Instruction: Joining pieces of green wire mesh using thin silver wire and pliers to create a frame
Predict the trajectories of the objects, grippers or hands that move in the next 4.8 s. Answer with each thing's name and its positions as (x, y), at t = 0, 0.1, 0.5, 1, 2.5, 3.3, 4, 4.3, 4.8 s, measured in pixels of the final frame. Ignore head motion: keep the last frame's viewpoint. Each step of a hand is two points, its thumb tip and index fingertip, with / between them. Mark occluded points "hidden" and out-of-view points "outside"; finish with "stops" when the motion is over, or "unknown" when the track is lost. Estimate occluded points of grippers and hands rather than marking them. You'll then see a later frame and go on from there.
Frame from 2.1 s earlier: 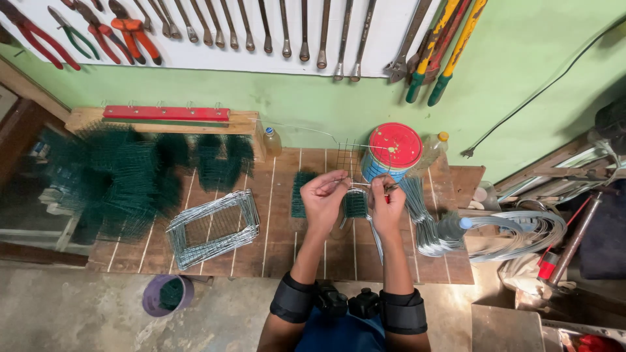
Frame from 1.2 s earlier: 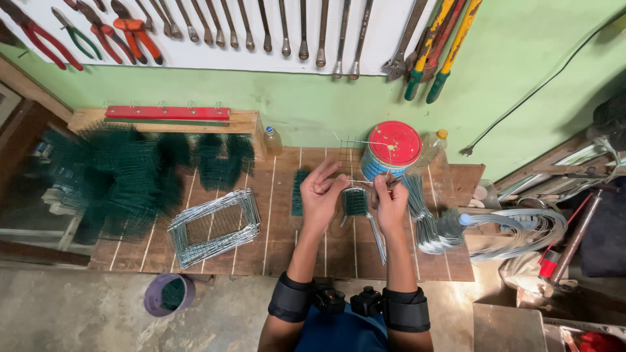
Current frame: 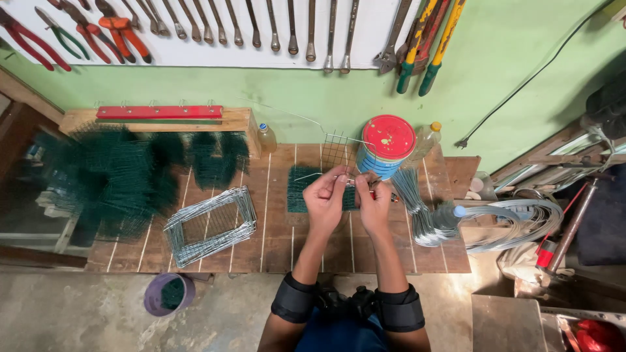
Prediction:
bent silver wire frame with green mesh: (335, 156) (335, 157) (336, 155) (334, 160) (339, 156) (339, 178) (345, 198) (338, 198) (319, 167)
red-handled pliers: (373, 189) (372, 188) (372, 186) (365, 188) (371, 178) (379, 175) (386, 182) (386, 178) (363, 180)
left hand: (343, 177)/(345, 166) (341, 176)/(343, 167) (345, 176)/(341, 158) (340, 178)/(338, 162) (349, 176)/(351, 161) (339, 191)/(340, 175) (327, 213)/(351, 203) (317, 188)/(330, 176) (299, 168)/(294, 145)
right hand: (360, 178)/(358, 188) (358, 177)/(358, 190) (359, 176)/(358, 186) (343, 186)/(351, 183) (354, 175)/(354, 177) (364, 171)/(358, 174) (373, 174)/(368, 170) (370, 176)/(371, 183) (350, 171)/(347, 177)

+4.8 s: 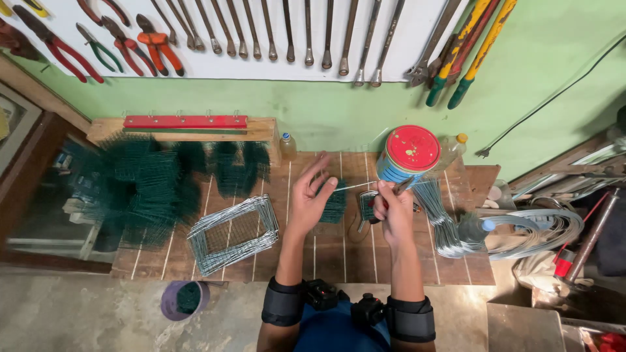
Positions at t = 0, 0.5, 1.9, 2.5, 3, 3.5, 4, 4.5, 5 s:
bent silver wire frame with green mesh: (350, 178) (343, 160) (319, 165) (316, 163) (320, 167) (319, 174) stops
red-handled pliers: (396, 192) (380, 196) (357, 198) (359, 197) (358, 203) (358, 209) (360, 208) stops
left hand: (333, 181)/(328, 157) (330, 186)/(332, 167) (304, 182)/(307, 171) (311, 190)/(308, 168) (308, 184)/(306, 169) (311, 193)/(308, 174) (310, 196)/(308, 174) (313, 192)/(310, 175) (311, 196)/(313, 178)
right hand: (383, 183)/(379, 189) (371, 184)/(363, 185) (345, 189)/(339, 192) (346, 187)/(339, 190) (344, 194)/(338, 196) (345, 199)/(339, 200) (347, 199)/(341, 201) stops

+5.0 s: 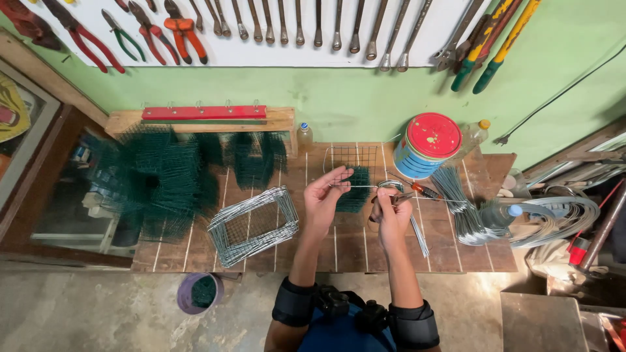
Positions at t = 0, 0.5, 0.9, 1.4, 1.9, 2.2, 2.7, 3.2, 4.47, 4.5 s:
bent silver wire frame with green mesh: (351, 165) (350, 165) (345, 167) (348, 165) (348, 165) (345, 164) (334, 163) stops
red-handled pliers: (394, 199) (393, 200) (392, 201) (391, 201) (387, 203) (386, 203) (378, 198) stops
left hand: (341, 185)/(343, 167) (353, 194)/(353, 169) (357, 196)/(359, 173) (355, 192)/(353, 171) (350, 183)/(352, 172) (349, 184)/(350, 171) (343, 184)/(341, 169) (340, 181)/(340, 169) (343, 181)/(343, 165) (344, 182)/(343, 164)
right hand: (382, 190)/(375, 191) (381, 190)/(374, 191) (379, 191)/(371, 194) (379, 192)/(370, 195) (374, 194)/(367, 196) (373, 193)/(366, 195) (363, 190)/(357, 192) stops

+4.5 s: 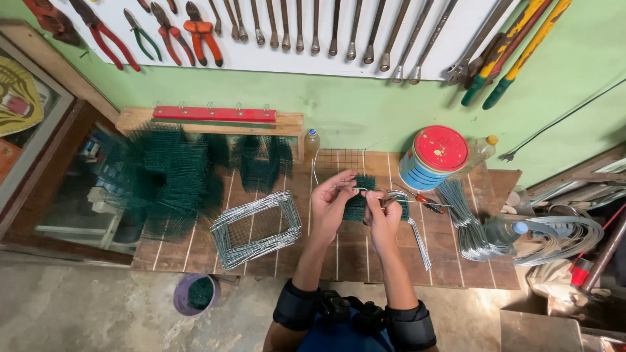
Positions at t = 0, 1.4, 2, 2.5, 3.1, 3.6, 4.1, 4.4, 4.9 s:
bent silver wire frame with green mesh: (339, 167) (339, 170) (339, 173) (342, 176) (368, 176) (372, 176) (376, 175) (379, 175) (405, 202)
red-handled pliers: (384, 202) (385, 205) (385, 209) (387, 210) (407, 214) (410, 213) (425, 207) (436, 237) (442, 243)
left hand: (352, 188)/(352, 170) (356, 192)/(356, 178) (355, 192)/(356, 181) (356, 197)/(353, 177) (339, 183)/(340, 168) (347, 185)/(346, 170) (364, 188)/(357, 168) (367, 187)/(361, 169) (395, 205)/(391, 193)
right hand: (371, 194)/(364, 196) (372, 197)/(365, 198) (371, 201)/(365, 204) (375, 202)/(368, 204) (395, 206)/(387, 207) (399, 205)/(393, 203) (407, 212)/(418, 199) (431, 229)/(430, 217) (430, 238)/(429, 234)

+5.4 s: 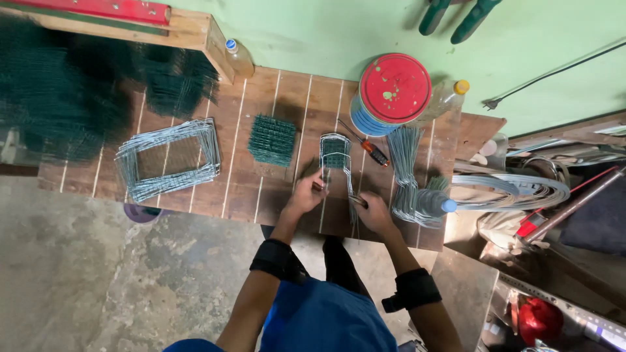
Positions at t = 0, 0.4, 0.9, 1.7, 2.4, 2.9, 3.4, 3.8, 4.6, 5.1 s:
bent silver wire frame with green mesh: (335, 171) (329, 158) (335, 154) (333, 157) (334, 154) (335, 156) (337, 156) (350, 154) stops
red-handled pliers: (360, 201) (349, 185) (355, 185) (354, 185) (347, 173) (346, 171) (351, 168) (391, 180) (449, 232) (444, 223)
left hand: (328, 192)/(325, 167) (320, 175)/(316, 167) (325, 171)/(321, 162) (322, 174)/(316, 151) (328, 168)/(317, 164) (321, 163)/(319, 164) (321, 169)/(317, 163) (366, 171)/(361, 140) (413, 210)/(420, 206) (414, 210)/(416, 208)
right hand: (354, 203)/(361, 203) (349, 185)/(349, 180) (353, 186)/(354, 182) (349, 186)/(354, 182) (344, 176)/(351, 157) (342, 174)/(350, 158) (338, 177)/(351, 169) (377, 183)/(374, 170) (449, 238)/(446, 222) (442, 226)/(439, 214)

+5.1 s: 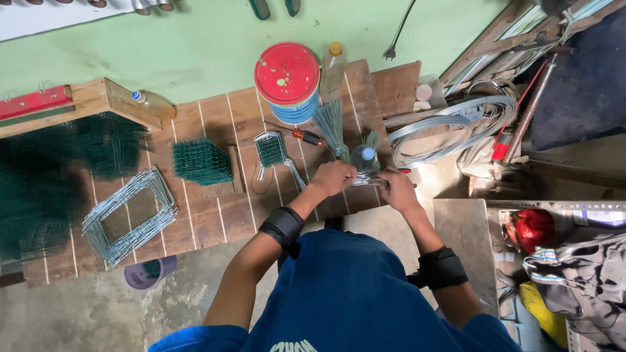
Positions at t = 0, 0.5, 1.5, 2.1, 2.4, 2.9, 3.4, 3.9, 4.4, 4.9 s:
red-handled pliers: (383, 182) (387, 181) (400, 197) (410, 183) (391, 179) (309, 169) (237, 162) (215, 155) (212, 151) (214, 119)
bent silver wire: hidden hidden (375, 198) (372, 180) (352, 177) (250, 149) (133, 186) (78, 185) (68, 181) (117, 168)
small green mesh square: hidden hidden hidden hidden hidden hidden hidden (192, 166) (189, 165) (183, 102)
left hand: (351, 181)/(353, 178) (354, 185)/(358, 179) (366, 209)/(366, 205) (363, 191)/(362, 187) (340, 180)/(343, 173) (262, 175)/(263, 162) (146, 197)/(143, 184) (97, 200)/(93, 187) (85, 199)/(82, 182) (95, 166)/(90, 142)
right hand: (383, 186)/(376, 176) (376, 183)/(379, 179) (402, 201)/(388, 191) (405, 187)/(394, 180) (386, 181)/(377, 177) (304, 177)/(287, 166) (226, 189)/(219, 138) (202, 180)/(199, 137) (203, 177)/(202, 136) (195, 118)/(203, 110)

